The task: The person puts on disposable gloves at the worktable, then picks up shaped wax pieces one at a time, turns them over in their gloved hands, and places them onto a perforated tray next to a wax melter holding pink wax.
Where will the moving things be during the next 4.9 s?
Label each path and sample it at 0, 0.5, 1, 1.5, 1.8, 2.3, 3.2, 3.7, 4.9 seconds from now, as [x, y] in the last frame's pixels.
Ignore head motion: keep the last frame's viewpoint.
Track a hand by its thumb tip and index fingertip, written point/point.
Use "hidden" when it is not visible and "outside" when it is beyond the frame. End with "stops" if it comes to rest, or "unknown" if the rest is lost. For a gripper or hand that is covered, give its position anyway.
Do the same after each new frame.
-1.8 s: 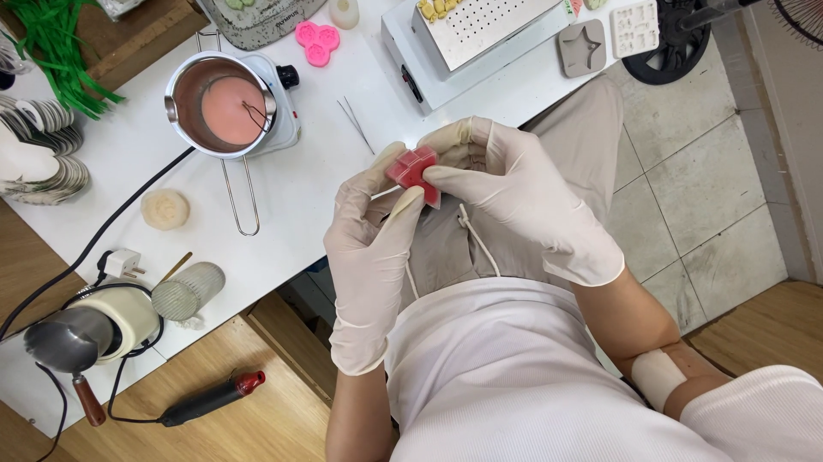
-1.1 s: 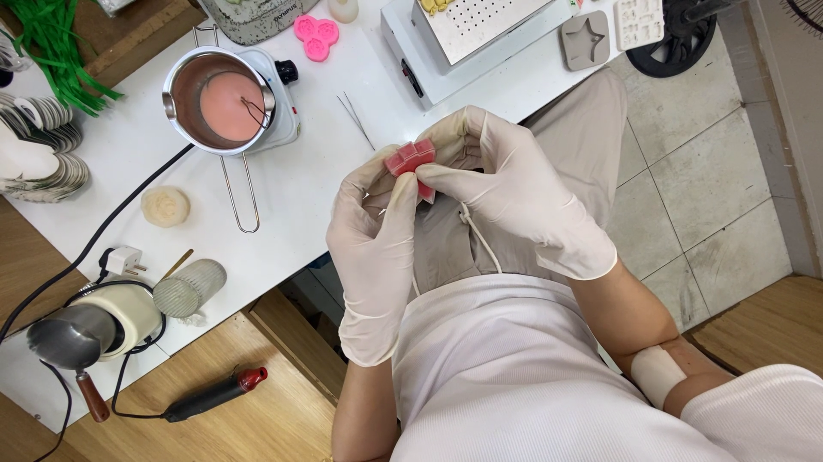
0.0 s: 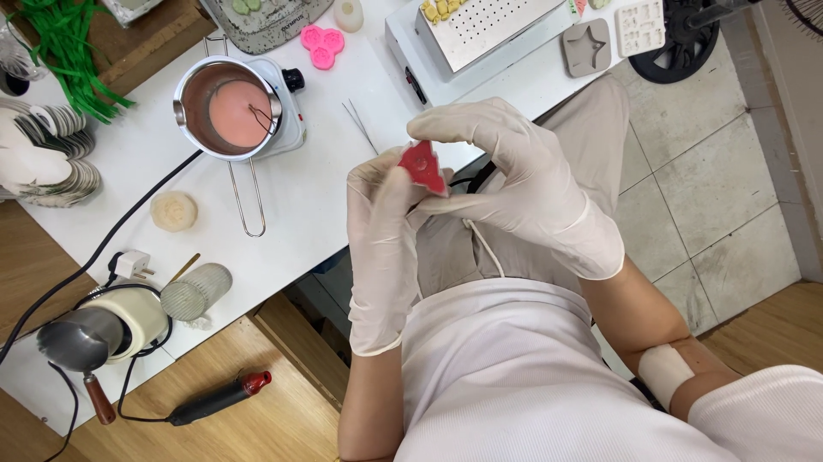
red tree-shaped wax piece: [423, 168] [421, 167] [437, 168] [428, 152] [428, 170] [419, 171] [441, 163] [436, 152] [421, 132]
clear plastic tree mold: [423, 169] [419, 167] [437, 168] [428, 152] [426, 168] [419, 171] [441, 163] [436, 152] [422, 131]
left hand: [398, 172]/[401, 158] [373, 144]/[423, 114] [365, 137]/[416, 103] [381, 141]/[426, 112] [373, 145]/[416, 111] [387, 150]/[427, 118] [388, 134]/[443, 119] [432, 169]/[429, 126] [428, 160]/[399, 123]
right hand: [429, 200]/[421, 128] [411, 210]/[424, 125] [421, 171]/[432, 126] [420, 177]/[417, 109] [420, 189]/[419, 135] [419, 200]/[432, 153] [434, 230]/[439, 140] [435, 197]/[431, 114] [437, 148]/[437, 116]

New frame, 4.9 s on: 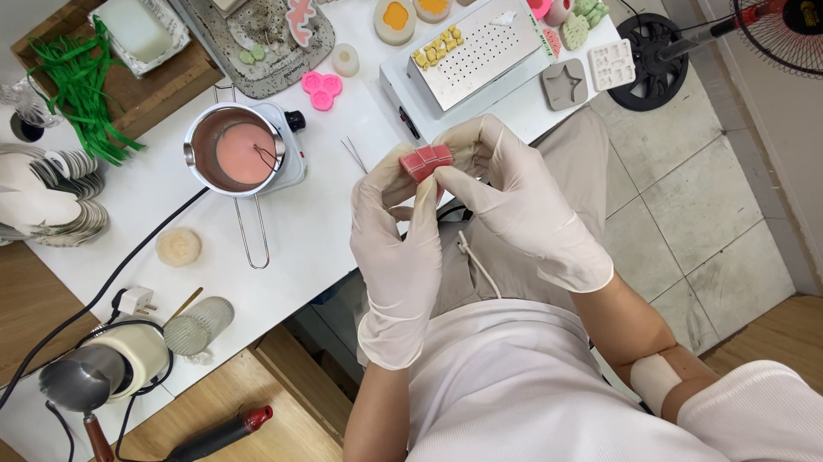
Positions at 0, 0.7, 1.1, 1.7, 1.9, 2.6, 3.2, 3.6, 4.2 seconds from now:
red tree-shaped wax piece: [426, 162] [445, 167] [475, 148] [422, 172] [434, 173] [444, 176] [422, 193] [421, 203] [449, 197]
clear plastic tree mold: [426, 160] [446, 166] [477, 150] [425, 167] [436, 174] [444, 180] [529, 99] [514, 59] [514, 60]
left hand: [432, 186]/[405, 154] [369, 189]/[373, 139] [401, 202]/[408, 145] [420, 183]/[402, 131] [408, 177]/[423, 127] [399, 167]/[428, 145] [453, 207]/[415, 149] [391, 204]/[426, 164] [403, 174]/[463, 169]
right hand: [440, 175]/[439, 147] [468, 154]/[413, 134] [499, 138]/[436, 142] [452, 170]/[429, 134] [423, 224]/[437, 114] [429, 226]/[438, 154] [525, 112]/[529, 71] [498, 84]/[522, 22] [494, 216]/[467, 140]

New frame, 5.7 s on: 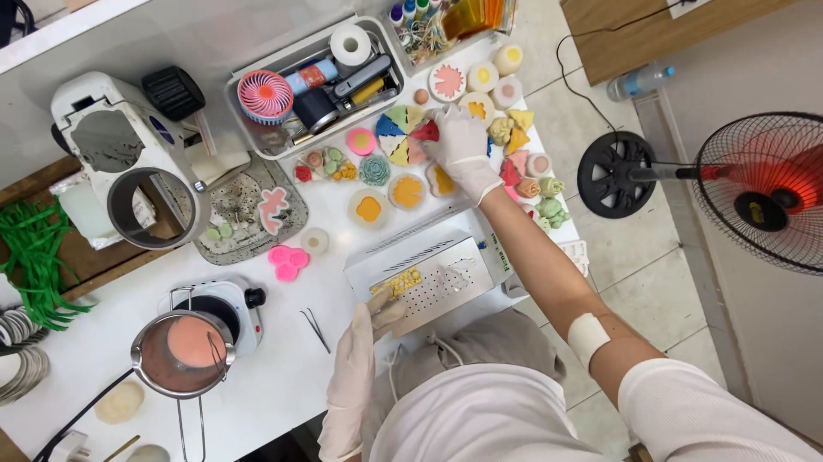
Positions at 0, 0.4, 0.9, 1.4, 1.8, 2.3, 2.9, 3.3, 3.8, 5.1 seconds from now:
tiny yellow wax piece: hidden hidden hidden [352, 189] [352, 189] [352, 189] [352, 189] [352, 189] hidden [442, 241]
tiny yellow wax piece: hidden hidden hidden [312, 171] [312, 171] [312, 171] [312, 171] [312, 171] [312, 171] [372, 284]
left hand: [358, 309]/[385, 295] [364, 300]/[386, 289] [365, 287]/[385, 278] [380, 170]/[350, 126] [393, 160]/[372, 100] [390, 165]/[364, 105] [321, 189]/[301, 181] [312, 193]/[304, 174] [318, 195]/[311, 181] [375, 297]/[364, 280]
right hand: [429, 146]/[429, 116] [432, 142]/[433, 105] [428, 137]/[433, 103] [421, 145]/[431, 101] [421, 151]/[422, 92] [420, 139]/[422, 89] [444, 148]/[447, 121] [395, 211]/[387, 190] [355, 207]/[351, 197] [452, 233]/[445, 223]

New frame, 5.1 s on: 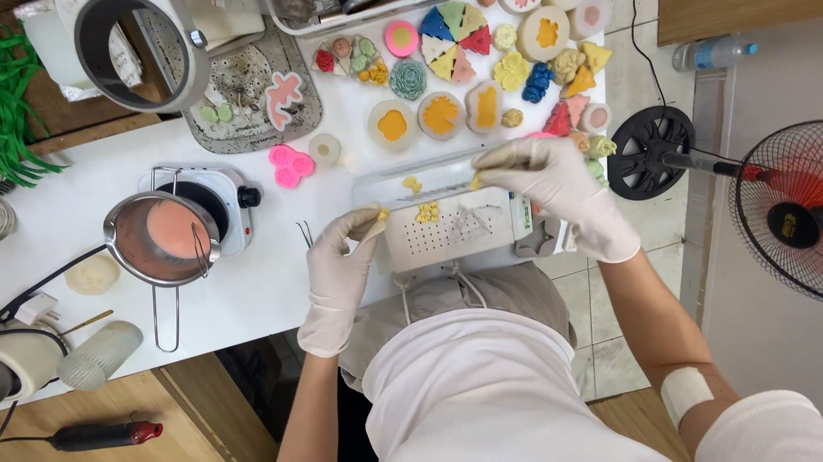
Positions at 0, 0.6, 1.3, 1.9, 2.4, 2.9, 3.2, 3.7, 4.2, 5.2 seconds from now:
orange-yellow tree-shaped wax piece: [581, 81] [581, 81] [581, 81] [581, 81] [581, 81] [581, 81] [581, 81] [581, 81] [581, 81] [420, 194]
tiny yellow wax piece: [476, 184] [434, 228] hidden hidden hidden hidden hidden hidden hidden hidden
tiny yellow wax piece: [382, 214] [403, 231] hidden hidden hidden hidden hidden hidden hidden hidden
left hand: [382, 229]/[373, 207] [405, 240]/[393, 231] [333, 297]/[333, 281] [452, 93]/[414, 37] [470, 80]/[418, 22] [468, 75]/[418, 11] [476, 83]/[426, 13] [435, 126]/[406, 73] [399, 170]/[363, 130] [409, 167]/[432, 149]
right hand: [487, 177]/[479, 164] [443, 223]/[447, 209] [570, 164]/[574, 149] [502, 82]/[513, 43] [475, 76]/[482, 23] [468, 67]/[470, 21] [472, 68]/[482, 9] [657, 94]/[684, 70] [559, 109]/[603, 80] [431, 222]/[450, 152]

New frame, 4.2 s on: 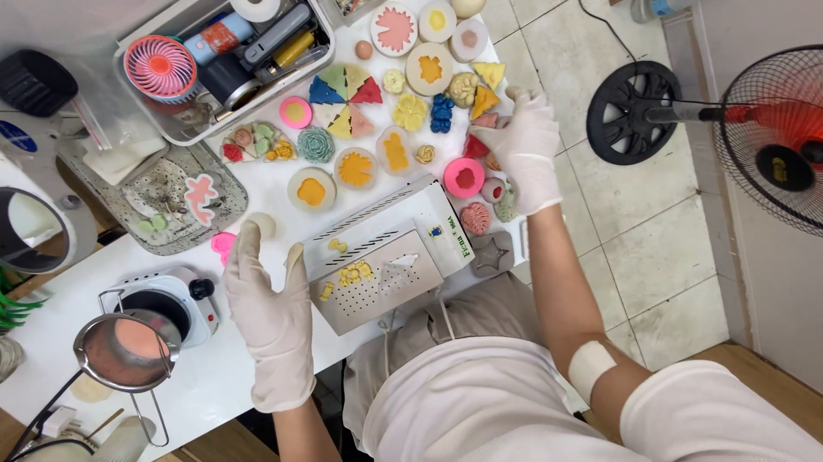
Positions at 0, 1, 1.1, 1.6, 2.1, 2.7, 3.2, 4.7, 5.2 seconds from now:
orange-yellow tree-shaped wax piece: [484, 100] [339, 260] [315, 260] [256, 277] [258, 273] [261, 267] [264, 264] stops
left hand: [300, 251]/[250, 225] [286, 265]/[320, 229] [266, 267]/[302, 235] [202, 283]/[243, 249] [205, 276]/[244, 243] [214, 267]/[248, 237] [217, 262]/[251, 234] [224, 260]/[253, 232] [226, 259]/[254, 232]
right hand: [474, 130]/[510, 91] [319, 315]/[311, 249] [313, 304]/[294, 241] [368, 126]/[364, 47] [373, 125]/[369, 47] [364, 117]/[364, 45] [373, 132]/[378, 59] [369, 120]/[374, 61] [361, 112]/[315, 77]

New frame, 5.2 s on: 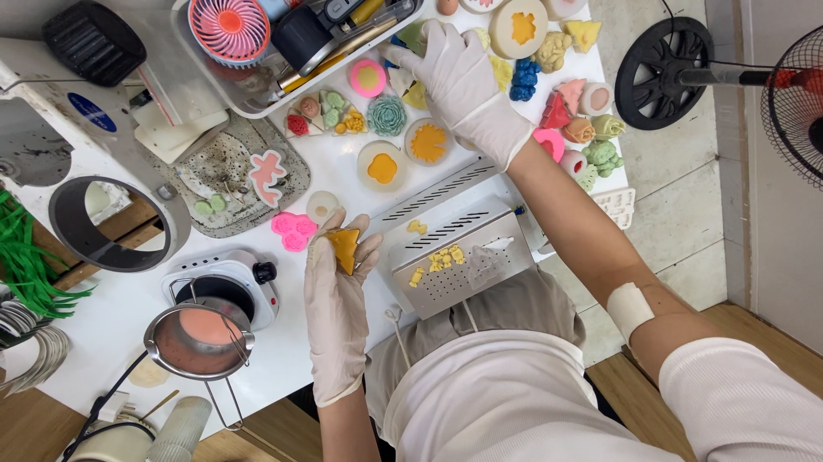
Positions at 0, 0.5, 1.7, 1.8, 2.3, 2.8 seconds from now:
orange-yellow tree-shaped wax piece: [343, 246] [344, 247] [378, 298] [375, 320] [318, 408] outside
left hand: [319, 242]/[338, 213] [321, 244]/[339, 215] [343, 302]/[362, 263] [345, 333]/[355, 288] [293, 432]/[286, 375] outside/[264, 430]
right hand: [435, 81]/[390, 43] [430, 81]/[388, 41] [444, 295]/[420, 263] [423, 319]/[397, 290] [345, 413]/[333, 375] outside

